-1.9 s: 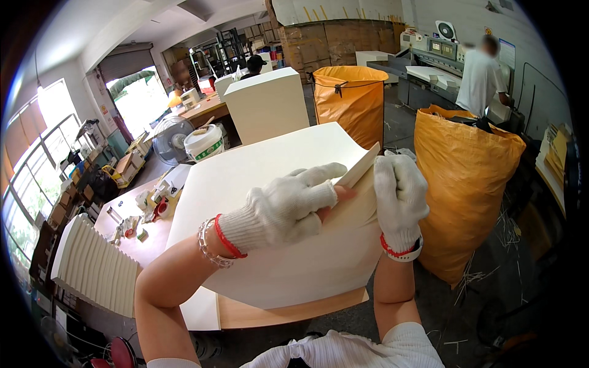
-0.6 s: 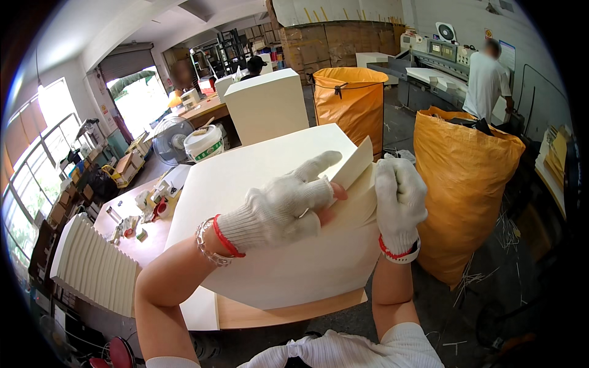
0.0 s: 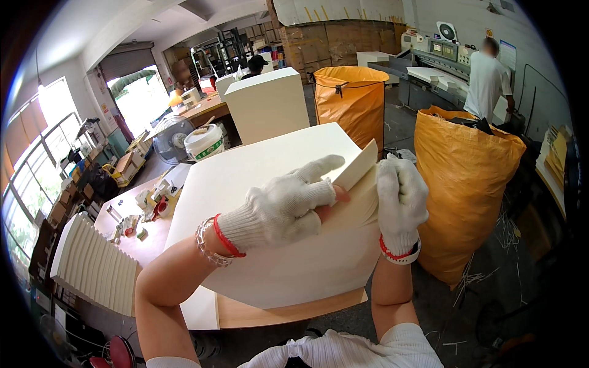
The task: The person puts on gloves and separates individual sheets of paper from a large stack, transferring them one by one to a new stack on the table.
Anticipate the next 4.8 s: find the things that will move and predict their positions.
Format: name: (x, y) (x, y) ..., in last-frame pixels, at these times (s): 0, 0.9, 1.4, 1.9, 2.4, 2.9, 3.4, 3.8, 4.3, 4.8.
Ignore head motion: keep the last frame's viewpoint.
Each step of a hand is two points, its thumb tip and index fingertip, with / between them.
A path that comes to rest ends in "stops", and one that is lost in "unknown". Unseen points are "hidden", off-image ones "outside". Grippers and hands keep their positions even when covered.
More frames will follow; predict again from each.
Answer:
left hand: (318, 218)/(332, 204) (323, 219)/(330, 201) (322, 219)/(314, 205) (325, 227)/(334, 205) (319, 218)/(333, 203) (318, 228)/(330, 204) (313, 219)/(327, 208) (316, 221)/(331, 205) (319, 231)/(330, 207) (313, 223)/(333, 200)
right hand: (381, 168)/(379, 172) (381, 168)/(380, 173) (379, 169)/(378, 176) (380, 169)/(380, 178) (380, 171)/(380, 181) (381, 171)/(381, 180) (381, 172)/(381, 181) (380, 173)/(382, 179) (382, 175)/(383, 179) (388, 179)/(388, 178)

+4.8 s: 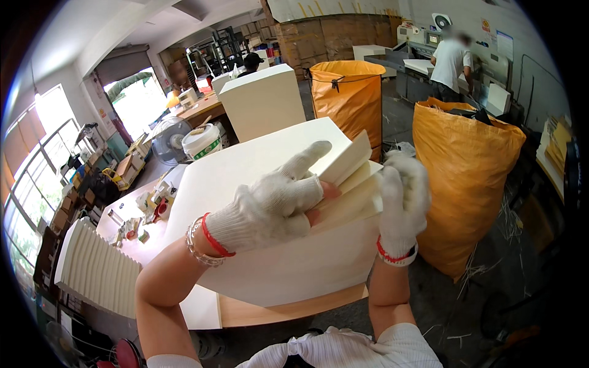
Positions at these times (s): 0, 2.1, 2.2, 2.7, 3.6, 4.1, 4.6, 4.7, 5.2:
batch of white paper sheets: (271, 171) (201, 285) (198, 287) (197, 292) (198, 292) (197, 292) (196, 303) stops
batch of white paper sheets: hidden (304, 191) (304, 191) (304, 191) (304, 191) (304, 191) (304, 191) (304, 191) (290, 178)
left hand: (307, 220)/(326, 197) (181, 313)/(176, 308) (186, 325)/(181, 317) (187, 335)/(182, 324) (183, 329)/(182, 325) (183, 330)/(180, 324) (156, 287)/(151, 275) (152, 265)/(147, 250) (291, 216)/(295, 206)
right hand: (381, 174)/(381, 173) (225, 311)/(229, 298) (225, 319)/(226, 301) (233, 331)/(226, 318) (230, 328)/(226, 316) (232, 329)/(226, 316) (291, 296)/(284, 289) (372, 225)/(366, 208) (381, 173)/(384, 170)

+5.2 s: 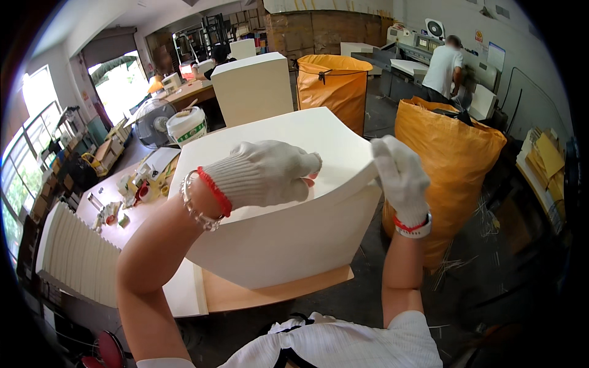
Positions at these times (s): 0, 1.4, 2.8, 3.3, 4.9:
batch of white paper sheets: (276, 161) (258, 159) stops
left hand: (291, 186)/(295, 178) (297, 192)/(317, 169) (307, 200)/(316, 177) (308, 198)/(324, 172) (308, 202)/(321, 181)
right hand: (376, 150)/(378, 148) (370, 134)/(370, 160) (372, 134)/(372, 159) (372, 134)/(372, 158) (369, 138)/(369, 158)

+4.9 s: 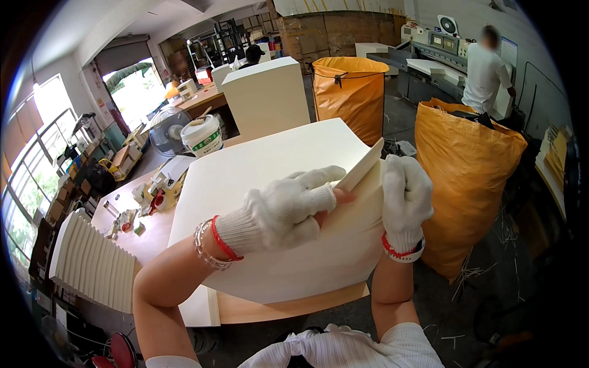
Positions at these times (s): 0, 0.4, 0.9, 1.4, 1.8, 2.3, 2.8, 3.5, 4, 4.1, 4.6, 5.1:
left hand: (320, 229)/(335, 209) (314, 217)/(327, 208) (321, 229)/(338, 203) (321, 229)/(333, 204) (320, 226)/(331, 208) (322, 222)/(331, 206) (319, 223)/(325, 205) (313, 218)/(325, 212) (319, 219)/(330, 206) (316, 213)/(340, 204) (321, 217)/(336, 202) (319, 226)/(336, 202)

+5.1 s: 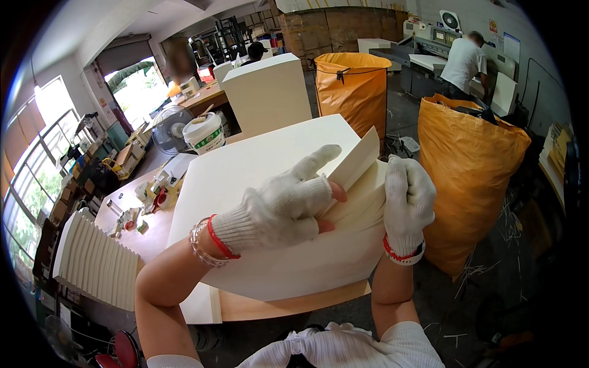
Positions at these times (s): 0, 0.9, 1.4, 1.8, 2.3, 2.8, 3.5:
batch of white paper sheets: (275, 169) (275, 169) (276, 169) (277, 168) (277, 168) (279, 168) (257, 183)
left hand: (317, 224)/(334, 200) (318, 225)/(330, 208) (318, 220)/(333, 205) (319, 228)/(320, 212) (310, 215)/(334, 201) (319, 227)/(302, 210) (306, 204)/(326, 178)
right hand: (389, 163)/(388, 171) (387, 163)/(389, 179) (388, 163)/(390, 177) (389, 163)/(390, 178) (388, 165)/(389, 180) (390, 165)/(390, 178) (345, 213)/(341, 198)

